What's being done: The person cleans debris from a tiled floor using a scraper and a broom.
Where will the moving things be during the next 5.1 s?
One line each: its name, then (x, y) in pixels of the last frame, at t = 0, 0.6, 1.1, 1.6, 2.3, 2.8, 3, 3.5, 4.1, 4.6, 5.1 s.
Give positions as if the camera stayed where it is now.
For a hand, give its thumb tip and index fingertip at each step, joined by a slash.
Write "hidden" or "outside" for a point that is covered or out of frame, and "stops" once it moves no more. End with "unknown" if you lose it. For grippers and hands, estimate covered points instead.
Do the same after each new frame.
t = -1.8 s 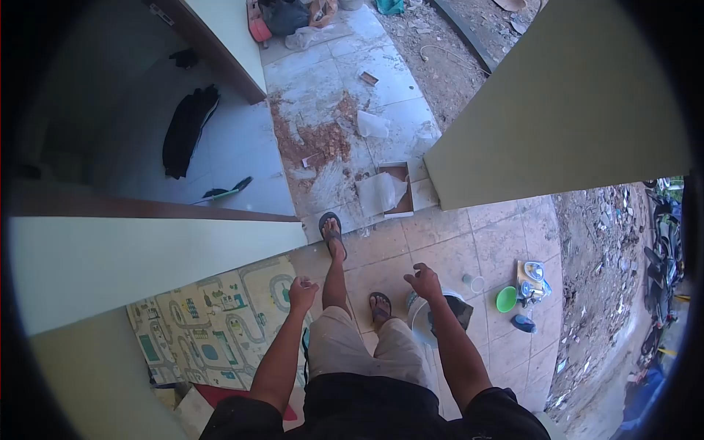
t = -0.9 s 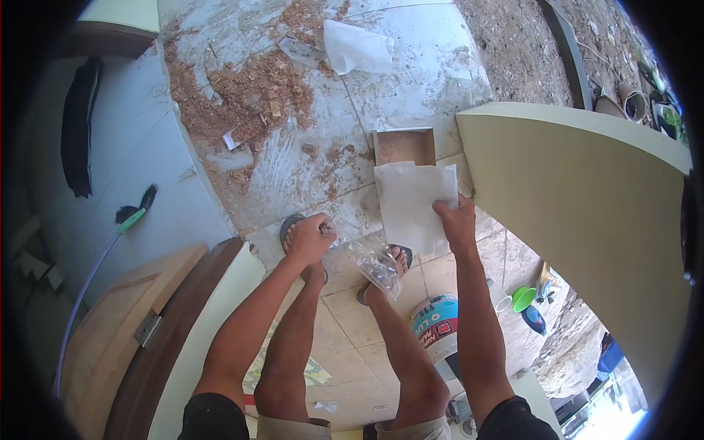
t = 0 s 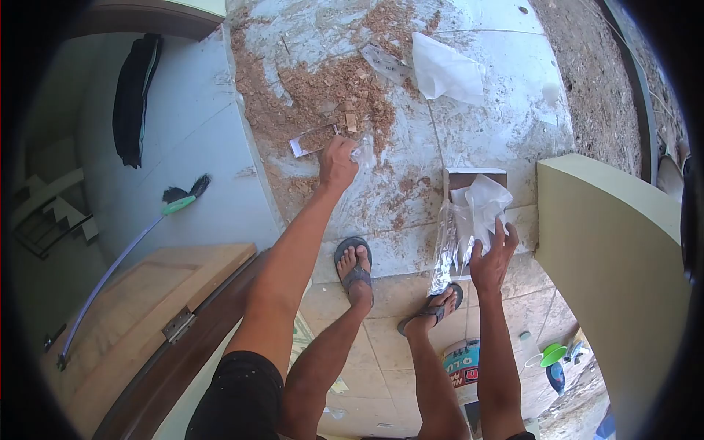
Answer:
open cardboard box: (476, 220) (442, 202) (433, 194) (423, 190) (463, 161) (471, 144) stops
white wrapping sheet: (481, 209) (451, 194) (450, 178) (442, 163) (495, 137) (509, 115) (501, 58) stops
translucent white wrapping sheet: (447, 70) (447, 70) (453, 69) (411, 54) (269, 83) (331, 81) (329, 78) (327, 78) (329, 77) (325, 85) (343, 80)
small white cardboard scraper: outside outside outside outside outside outside outside outside outside (230, 34) (265, 107)
long clear plastic wrapper: (444, 247) (403, 243) (408, 211) (404, 202) (446, 188) (441, 175) stops
small muddy cardboard tray: (313, 141) (413, 174) (429, 180) (423, 174) (468, 143) (475, 133) stops
small clear plastic packet: (385, 63) (385, 63) (385, 63) (367, 56) (282, 107) (336, 122) (337, 124) hidden hidden hidden hidden
left hand: (350, 155)/(354, 148) (399, 191)/(404, 178) (444, 87)/(447, 65) (404, 73)/(405, 49) (264, 89)/(253, 83) (334, 99)/(320, 82) (331, 97)/(310, 80) (329, 97)/(307, 78) (331, 98)/(310, 78) (331, 93)/(309, 79) (345, 103)/(326, 84)
right hand: (481, 244)/(502, 218) (465, 213)/(468, 205) (460, 205)/(469, 184) (450, 193)/(457, 173) (493, 163)/(496, 156) (514, 118)/(518, 104) (464, 23)/(474, 20) outside outside (244, 30)/(234, 29) (285, 96)/(271, 97)

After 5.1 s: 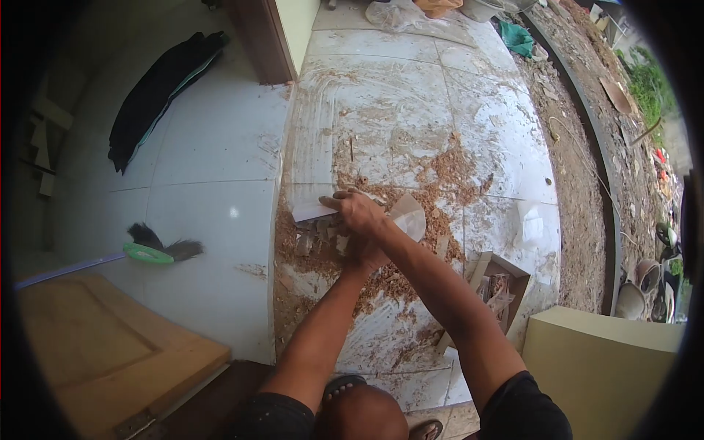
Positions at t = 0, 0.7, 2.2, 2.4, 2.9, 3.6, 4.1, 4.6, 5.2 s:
translucent white wrapping sheet: (407, 219) (406, 232) (486, 294) (517, 305) (499, 317) (513, 328) stops
small white cardboard scraper: (313, 209) (440, 186) (491, 326) (524, 339) (531, 325) (451, 205) (485, 148) (346, 190) (393, 150)
small clear plastic packet: hidden (382, 273) (453, 350) (478, 351) hidden hidden hidden hidden hidden
left hand: (398, 242)/(387, 215) (395, 240)/(391, 225) (489, 316)/(492, 298) (518, 325)/(511, 302) (490, 350)/(494, 316) (351, 303)/(321, 291) (350, 293)/(318, 280) stops
right hand: (342, 209)/(324, 200) (451, 207)/(450, 193) (476, 339)/(491, 310) (508, 345)/(519, 323) (519, 341)/(534, 325) (460, 225)/(461, 211) (489, 160)/(491, 151) (372, 196)/(359, 186) (414, 165)/(409, 153)

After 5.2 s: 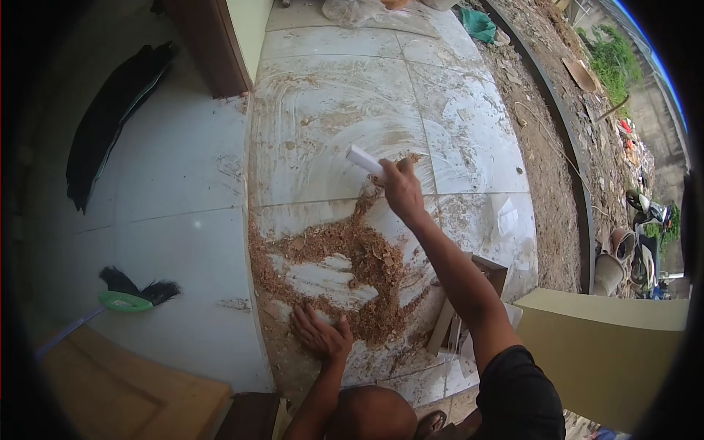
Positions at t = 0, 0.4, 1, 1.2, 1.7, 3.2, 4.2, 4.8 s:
small white cardboard scraper: (365, 162) (346, 210) (280, 274) (324, 262) (375, 287) (520, 294) (383, 314) (382, 341)
left hand: (342, 315)/(307, 304) (342, 316)/(308, 306) (342, 322)/(300, 313) (342, 324)/(300, 316) (323, 314)/(286, 303) (449, 320)/(437, 300) (331, 323)/(302, 310) (380, 350)/(379, 330)
right hand: (388, 175)/(382, 163) (370, 219)/(360, 208) (306, 263)/(288, 256) (350, 259)/(337, 250) (395, 299)/(396, 282) (516, 312)/(522, 305) (400, 325)/(393, 314) (380, 358)/(383, 346)

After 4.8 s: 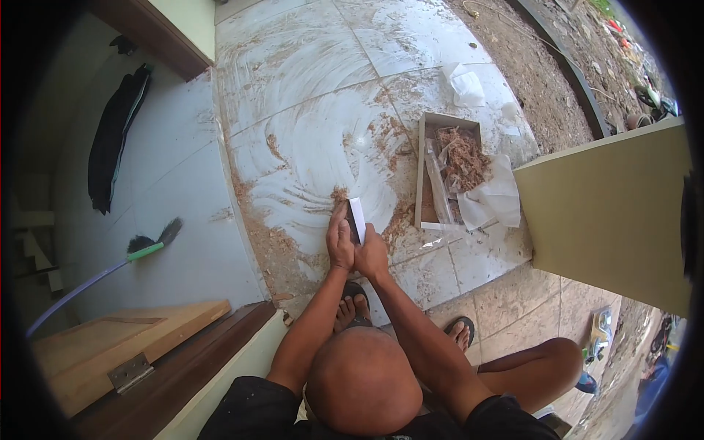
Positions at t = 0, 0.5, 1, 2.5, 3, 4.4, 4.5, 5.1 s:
white wrapping sheet: (464, 85) (464, 85) (464, 85) (464, 85) (464, 85) (464, 85) (464, 85) (358, 172)
small white cardboard scraper: (356, 220) (477, 165) (370, 152) (362, 243) (471, 173) (409, 93) (431, 77) (334, 180)
left hand: (344, 219)/(344, 204) (474, 160)/(473, 145) (320, 235)/(305, 222) (346, 239)/(353, 219) (460, 156)/(465, 139) (343, 201)/(330, 186) (314, 201)/(294, 191) (298, 207)/(280, 198)
right hand: (358, 240)/(361, 228) (461, 189)/(467, 179) (397, 168)/(394, 155) (347, 262)/(363, 251) (465, 202)/(474, 192) (429, 106)/(430, 101) (447, 88)/(452, 86) (359, 186)/(361, 174)

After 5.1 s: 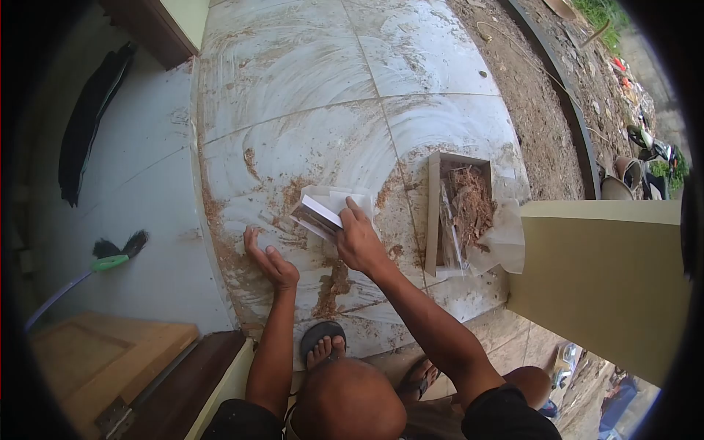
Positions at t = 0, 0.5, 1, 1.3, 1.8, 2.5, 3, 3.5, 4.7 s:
white wrapping sheet: (343, 209) (333, 251) (262, 328) (260, 360) (262, 354) (241, 279) (273, 341) (277, 346) (261, 299)
small white cardboard scraper: (317, 217) (371, 180) (244, 153) (230, 219) (224, 257) (297, 264) (257, 251) (234, 297) (400, 216)
left hand: (275, 244)/(255, 230) (328, 267)/(323, 256) (272, 334)/(263, 329) (269, 362)/(261, 358) (274, 357)/(265, 353) (250, 289)/(231, 277) (279, 351)/(263, 337) (281, 352)/(273, 343) (267, 304)/(248, 294)
right hand: (344, 226)/(347, 213) (382, 203)/(386, 193) (270, 158)/(254, 142) (252, 228)/(234, 203) (242, 256)/(222, 248) (321, 276)/(308, 256) (285, 260)/(269, 242) (256, 297)/(239, 288) (402, 240)/(410, 217)

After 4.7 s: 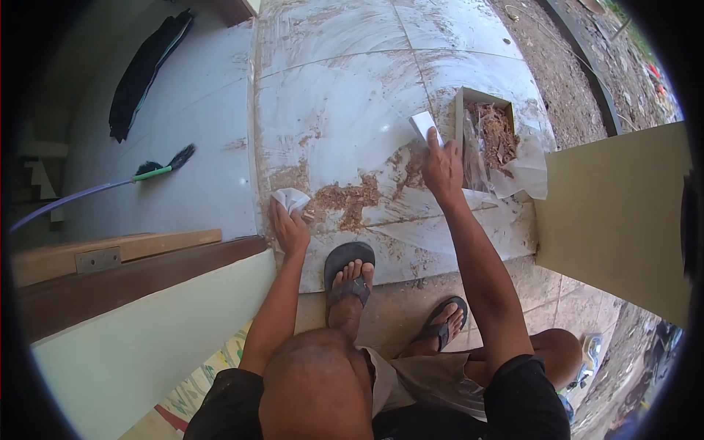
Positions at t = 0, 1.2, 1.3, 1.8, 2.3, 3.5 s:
white wrapping sheet: (290, 200) (374, 183) (388, 179) (503, 120) (475, 137) hidden
translucent white wrapping sheet: (525, 170) (525, 170) (525, 170) (525, 170) (537, 162) hidden
small white cardboard scraper: (426, 128) (370, 213) (383, 210) (437, 164) (484, 124) hidden
long clear plastic wrapper: (472, 154) (472, 154) (472, 154) (481, 168) (490, 183) hidden
left hand: (294, 211)/(279, 198) (365, 194)/(364, 178) (380, 187)/(379, 171) (499, 131)/(494, 115) (476, 153)/(469, 158) unknown
right hand: (427, 150)/(434, 130) (371, 207)/(365, 218) (382, 206)/(374, 216) (505, 140)/(506, 135) (492, 146)/(481, 136) unknown

